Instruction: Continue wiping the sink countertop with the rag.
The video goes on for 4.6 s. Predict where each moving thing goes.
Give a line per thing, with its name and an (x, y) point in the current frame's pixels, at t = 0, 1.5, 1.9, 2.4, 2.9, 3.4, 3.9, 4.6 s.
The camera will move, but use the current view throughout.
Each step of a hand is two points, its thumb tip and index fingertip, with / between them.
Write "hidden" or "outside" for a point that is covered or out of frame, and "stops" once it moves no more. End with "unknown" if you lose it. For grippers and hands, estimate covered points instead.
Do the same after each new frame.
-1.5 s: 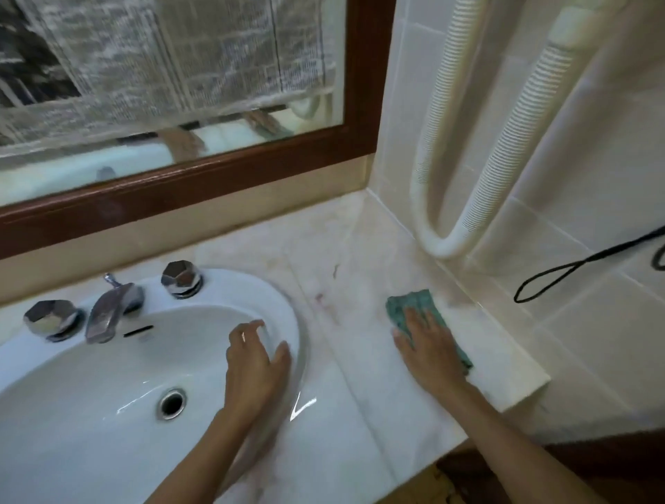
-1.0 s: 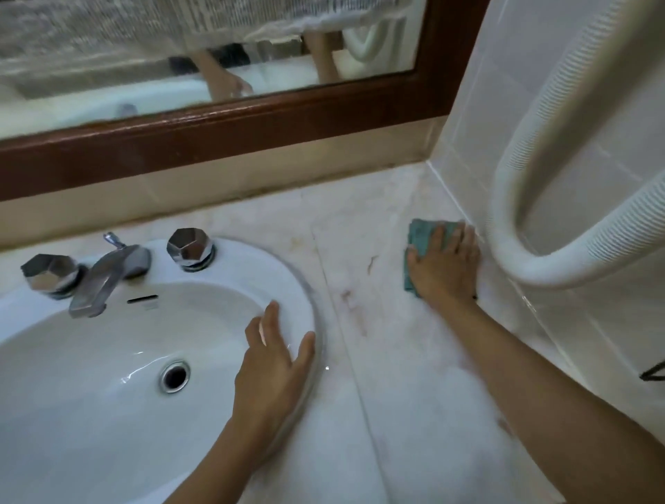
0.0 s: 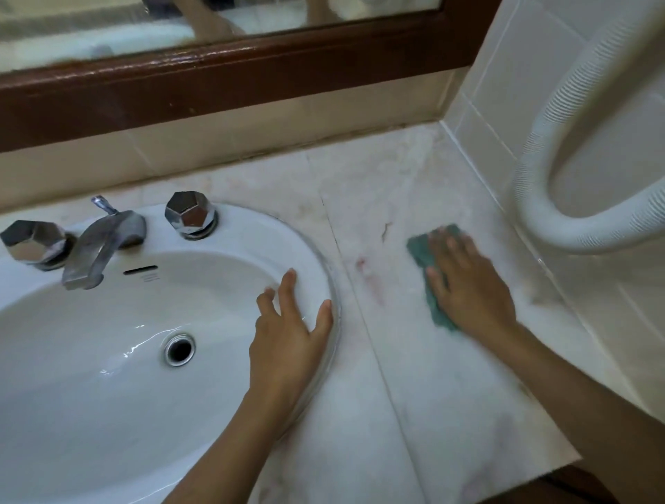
green rag: (436, 268) (542, 349) (439, 356) (380, 422) outside outside outside outside
left hand: (324, 303)/(290, 269) (325, 309)/(298, 280) (263, 399)/(261, 429) outside outside outside outside outside
right hand: (433, 268)/(436, 237) (520, 339)/(552, 313) (439, 364)/(438, 318) (385, 442)/(372, 384) outside outside outside outside

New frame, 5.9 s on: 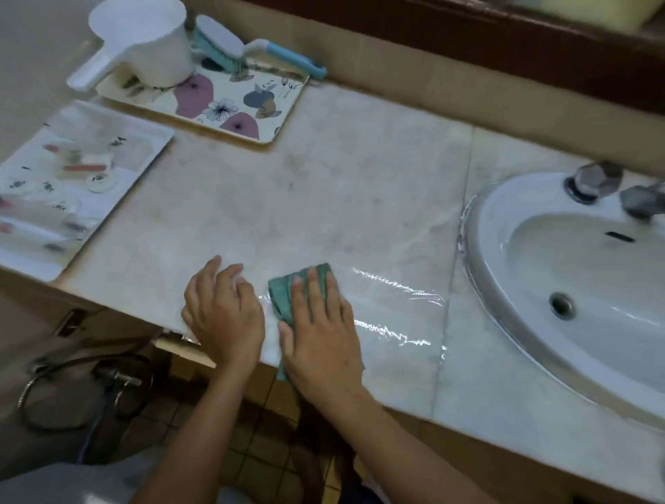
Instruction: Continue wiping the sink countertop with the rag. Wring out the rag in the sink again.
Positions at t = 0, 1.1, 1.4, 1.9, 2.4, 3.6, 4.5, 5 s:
green rag: (299, 301) outside outside outside outside (391, 166) (410, 184) (368, 202)
left hand: (240, 284)/(243, 270) outside outside outside (654, 337)/outside (287, 240)/(277, 215) (285, 236)/(275, 213) (177, 305)/(169, 284)
right hand: (286, 320)/(301, 278) outside outside outside outside (362, 165)/(368, 142) (380, 179)/(386, 156) (342, 204)/(340, 177)

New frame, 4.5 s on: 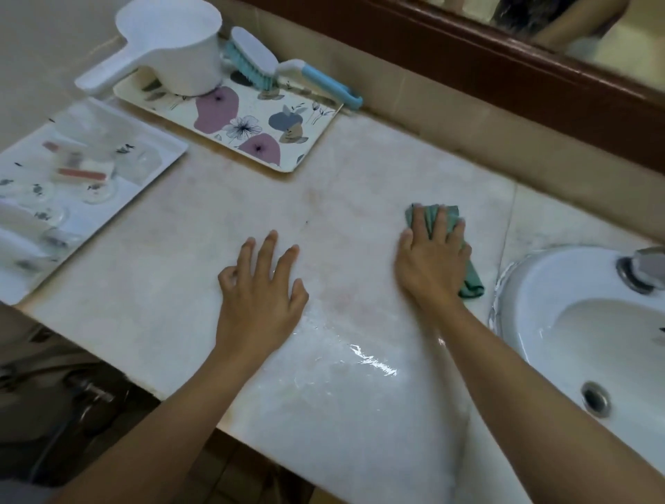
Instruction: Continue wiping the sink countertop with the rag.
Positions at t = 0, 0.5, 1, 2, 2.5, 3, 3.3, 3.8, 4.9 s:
green rag: (445, 241) (394, 258) (327, 273) outside outside outside outside outside outside
left hand: (294, 283)/(287, 253) (156, 352)/(152, 323) (134, 361)/(143, 328) (448, 466)/(464, 440) outside outside outside outside outside
right hand: (411, 231)/(420, 205) (364, 256)/(366, 223) (307, 287)/(294, 253) outside/(501, 470) outside outside outside outside outside

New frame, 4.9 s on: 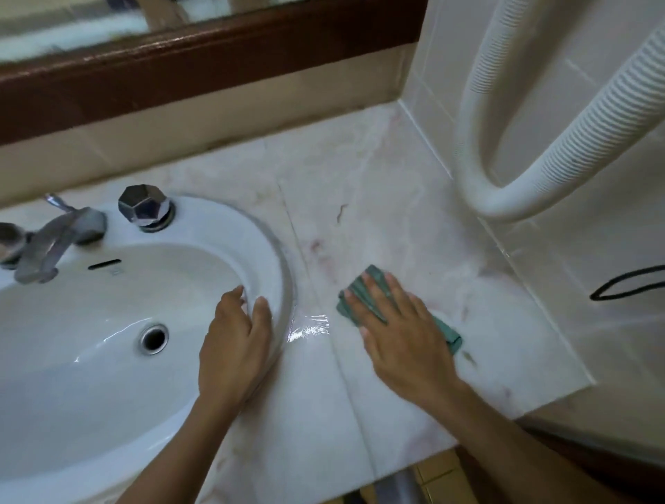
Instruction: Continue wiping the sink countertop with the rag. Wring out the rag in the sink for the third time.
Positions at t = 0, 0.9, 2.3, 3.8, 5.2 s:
green rag: (382, 307) (417, 209) (320, 408) outside outside
left hand: (259, 299)/(241, 283) (259, 295)/(241, 286) outside/(138, 450) outside outside
right hand: (364, 328)/(351, 290) (394, 215)/(394, 188) (319, 411)/(316, 423) (60, 361)/(3, 329) outside

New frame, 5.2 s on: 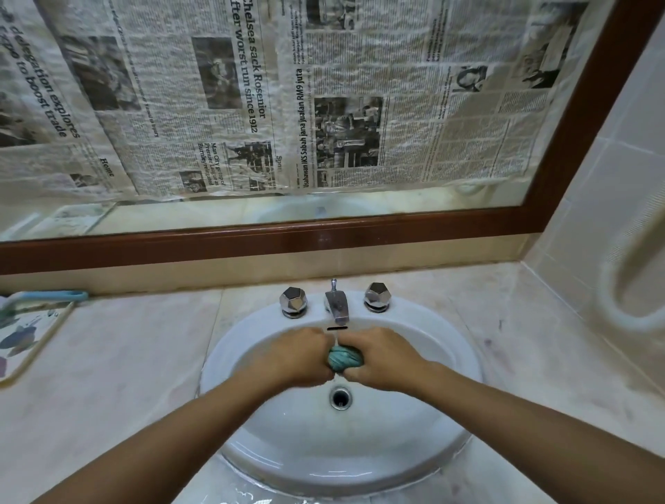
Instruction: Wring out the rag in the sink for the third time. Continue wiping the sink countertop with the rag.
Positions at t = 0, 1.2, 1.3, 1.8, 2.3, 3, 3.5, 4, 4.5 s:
green rag: (344, 358) (342, 368) (349, 369) (392, 405) (403, 438) outside (611, 428) (530, 321) (557, 346)
left hand: (329, 366)/(325, 351) (335, 387)/(329, 383) (343, 385)/(337, 384) (360, 404)/(355, 381) (390, 419)/(400, 418) (500, 449)/(505, 435) (475, 408)/(460, 372) (489, 396)/(467, 368) (475, 380)/(470, 366)
right hand: (344, 372)/(341, 352) (355, 377)/(354, 361) (371, 391)/(367, 372) (378, 439)/(412, 412) (411, 458)/(410, 456) outside (618, 455)/(600, 418) (525, 331)/(520, 313) (554, 357)/(545, 340)

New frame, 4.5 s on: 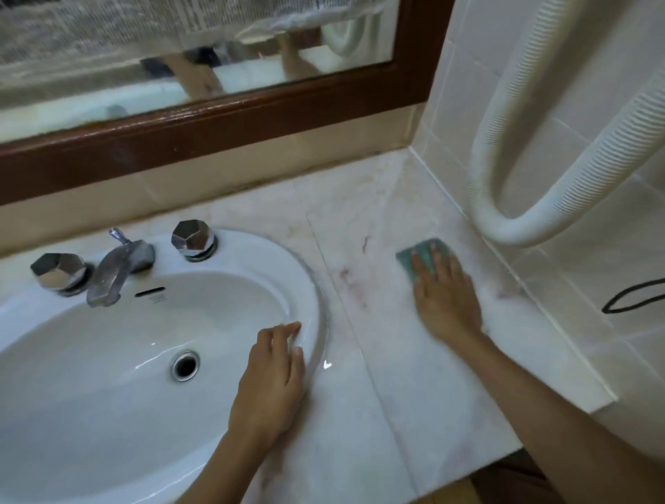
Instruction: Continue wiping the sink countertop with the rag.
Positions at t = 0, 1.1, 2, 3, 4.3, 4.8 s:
green rag: (426, 262) (314, 242) (463, 291) (422, 386) outside outside
left hand: (298, 344)/(301, 321) (307, 284)/(294, 279) (301, 289)/(292, 284) (299, 380)/(297, 345) outside outside
right hand: (419, 278)/(416, 255) (315, 257)/(301, 238) (459, 314)/(452, 284) (421, 427)/(408, 377) outside/(207, 502) outside

